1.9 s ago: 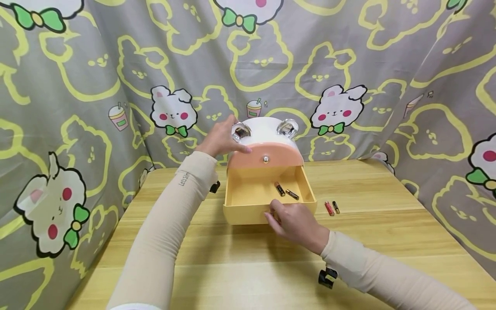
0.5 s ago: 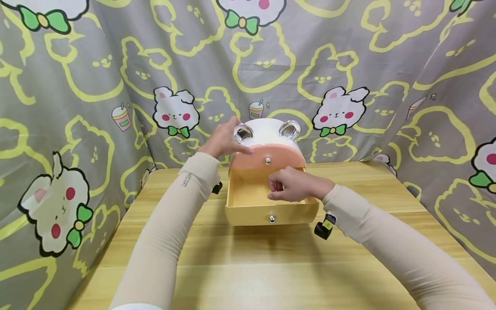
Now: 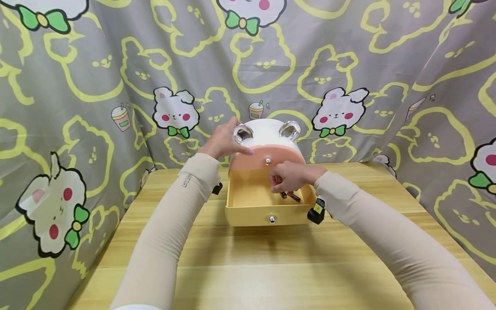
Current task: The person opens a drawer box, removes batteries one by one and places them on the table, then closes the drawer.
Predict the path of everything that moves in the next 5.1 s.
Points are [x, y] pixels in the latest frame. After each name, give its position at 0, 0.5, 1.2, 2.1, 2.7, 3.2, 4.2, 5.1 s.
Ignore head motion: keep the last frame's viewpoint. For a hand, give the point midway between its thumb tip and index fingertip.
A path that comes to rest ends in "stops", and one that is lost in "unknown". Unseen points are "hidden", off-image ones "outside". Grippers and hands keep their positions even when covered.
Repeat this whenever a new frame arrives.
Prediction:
right hand: [275, 191] [279, 187] [281, 187] [279, 194] [278, 196] [282, 199] [290, 194] [288, 192]

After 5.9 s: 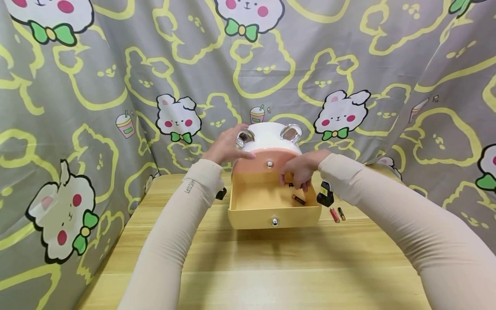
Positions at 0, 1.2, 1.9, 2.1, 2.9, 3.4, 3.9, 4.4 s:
black and gold battery: [291, 185] [300, 179] [307, 172] [311, 174] [321, 175] [321, 179] [324, 182] [323, 185]
right hand: [292, 187] [302, 184] [310, 179] [314, 178] [325, 181] [324, 184] [327, 186] [326, 189]

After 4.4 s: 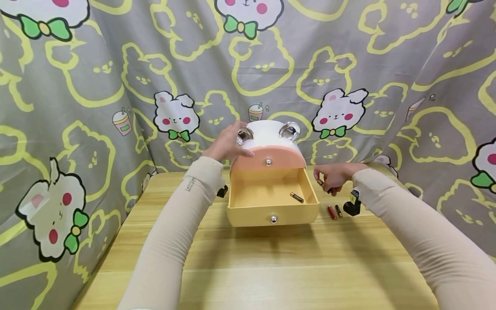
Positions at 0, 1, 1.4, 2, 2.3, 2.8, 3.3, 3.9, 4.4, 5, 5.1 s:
black and gold battery: [322, 183] [324, 186] [327, 188] [330, 192] [330, 192] [331, 193] [329, 196] stops
right hand: [324, 187] [329, 192] [331, 193] [332, 197] [333, 198] [333, 197] [331, 199] [326, 198] [325, 199] [326, 197] [327, 195]

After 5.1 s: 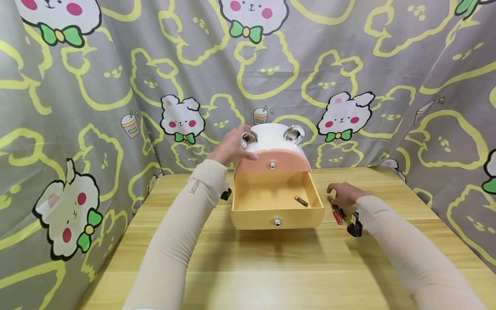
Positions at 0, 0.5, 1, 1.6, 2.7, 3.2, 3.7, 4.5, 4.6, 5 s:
right hand: [332, 199] [332, 190] [328, 179] [317, 174] [298, 179] [291, 186] [289, 191] [284, 195] [284, 196] [289, 201]

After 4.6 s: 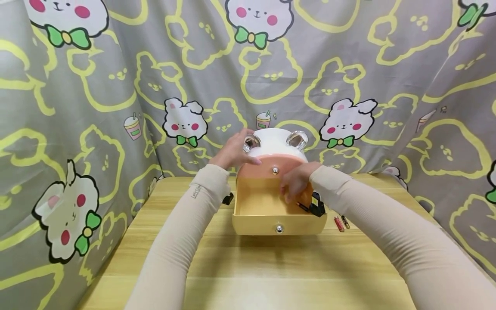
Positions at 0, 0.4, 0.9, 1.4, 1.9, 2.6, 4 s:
right hand: [286, 202] [291, 207] [296, 206] [298, 207] [301, 210] [309, 213] [311, 219]

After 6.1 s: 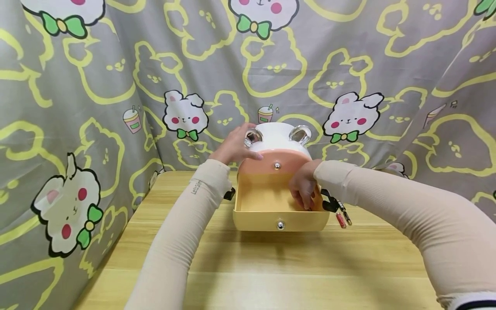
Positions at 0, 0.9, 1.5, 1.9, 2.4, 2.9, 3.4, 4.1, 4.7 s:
black and gold battery: [301, 202] [298, 196] [297, 191] [298, 188] [304, 190] [308, 191] [320, 186] [333, 183] [344, 189]
right hand: [310, 210] [300, 198] [301, 194] [302, 189] [302, 187] [308, 187] [315, 183] [324, 179] [336, 186]

